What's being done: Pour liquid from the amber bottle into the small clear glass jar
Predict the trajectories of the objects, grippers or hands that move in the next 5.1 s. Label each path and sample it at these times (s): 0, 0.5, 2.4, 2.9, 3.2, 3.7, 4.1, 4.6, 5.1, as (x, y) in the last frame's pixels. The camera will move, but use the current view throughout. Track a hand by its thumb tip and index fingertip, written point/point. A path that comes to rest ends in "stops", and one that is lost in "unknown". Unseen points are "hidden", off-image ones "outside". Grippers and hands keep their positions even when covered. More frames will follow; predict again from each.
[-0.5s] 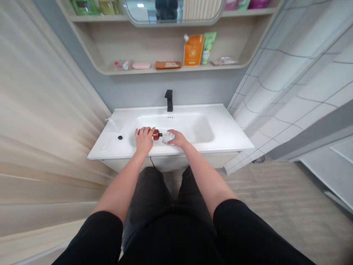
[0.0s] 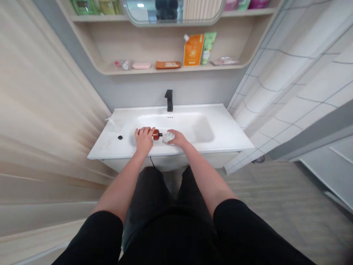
amber bottle: (152, 134) (152, 135) (112, 137) stops
white pump top with tube: hidden hidden hidden (101, 147) (97, 146) (145, 133) (156, 128) (164, 131) (165, 132)
left hand: (151, 137)/(156, 128) (151, 137)/(155, 128) (121, 140)/(109, 136) (104, 147)/(99, 146) (110, 147)/(105, 146) (147, 135)/(147, 132) (158, 129)/(159, 128) (167, 133)/(168, 128) (168, 133)/(167, 127)

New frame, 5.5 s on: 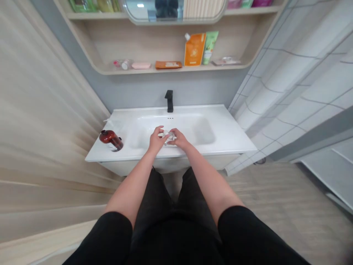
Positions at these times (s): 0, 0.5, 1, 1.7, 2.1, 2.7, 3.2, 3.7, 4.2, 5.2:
small clear glass jar: (170, 137) (170, 137) (171, 137) (171, 137) (170, 137) (170, 138) (170, 137) (224, 124) (227, 125) (226, 126)
white pump top with tube: (165, 133) (165, 133) (166, 133) (166, 133) (166, 133) (166, 133) (166, 131) (230, 120) (234, 120) (233, 120)
right hand: (168, 143)/(170, 133) (168, 142)/(171, 133) (169, 142)/(171, 133) (169, 142)/(171, 133) (168, 144)/(170, 134) (167, 143)/(170, 134) (167, 142)/(170, 133) (219, 122)/(228, 121) (225, 122)/(235, 117) (178, 140)/(177, 139)

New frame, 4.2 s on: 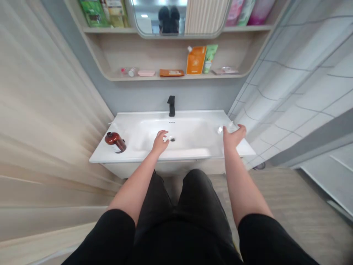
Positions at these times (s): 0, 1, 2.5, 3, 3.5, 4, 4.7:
small clear glass jar: (117, 128) (117, 128) (172, 145) stops
white pump top with tube: (111, 124) (111, 124) (171, 140) (173, 140) (173, 139) (173, 139) (170, 133)
right hand: (224, 126)/(234, 122) (179, 143)/(178, 143) (170, 152)/(173, 143) stops

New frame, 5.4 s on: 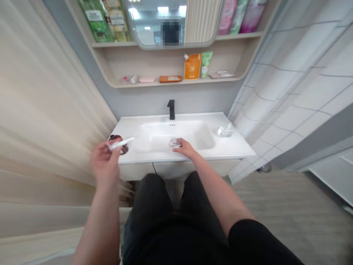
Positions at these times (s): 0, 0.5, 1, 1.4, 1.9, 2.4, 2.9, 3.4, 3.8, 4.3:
amber bottle: (119, 144) (119, 144) (119, 144) (118, 143) (149, 136) (163, 139) (162, 140) (160, 140) stops
white pump top with tube: (115, 146) (104, 151) (102, 151) (105, 151) (109, 152) stops
left hand: (122, 145)/(111, 142) (111, 150)/(105, 152) (110, 147)/(105, 146) (126, 145)/(113, 140) (156, 139)/(147, 128) (166, 144)/(162, 134) (165, 145)/(164, 136) (162, 144)/(164, 135) stops

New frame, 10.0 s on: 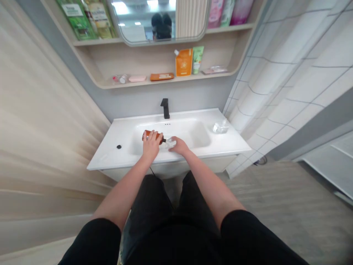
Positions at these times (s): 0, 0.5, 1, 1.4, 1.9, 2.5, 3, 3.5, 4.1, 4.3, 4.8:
amber bottle: (154, 137) (154, 135) (155, 131) (156, 130) (157, 127) (160, 124) (164, 122) (162, 124) (151, 142) stops
small clear glass jar: (170, 144) (171, 142) (172, 141) (172, 141) (173, 140) (173, 139) (174, 140) (174, 140) (173, 140) (182, 137) (224, 136)
left hand: (156, 143)/(163, 134) (157, 140)/(163, 132) (158, 137)/(165, 130) (160, 135)/(167, 129) (162, 134)/(169, 128) (165, 132)/(172, 128) (169, 132)/(177, 128) (167, 133)/(175, 128) (155, 143)/(147, 137) stops
right hand: (169, 150)/(170, 140) (168, 149)/(170, 139) (168, 148)/(171, 137) (168, 148)/(171, 137) (168, 147)/(172, 136) (168, 145)/(173, 136) (170, 144)/(174, 136) (170, 144)/(175, 136) (170, 144)/(176, 137) (177, 141)/(185, 134) (220, 138)/(231, 135)

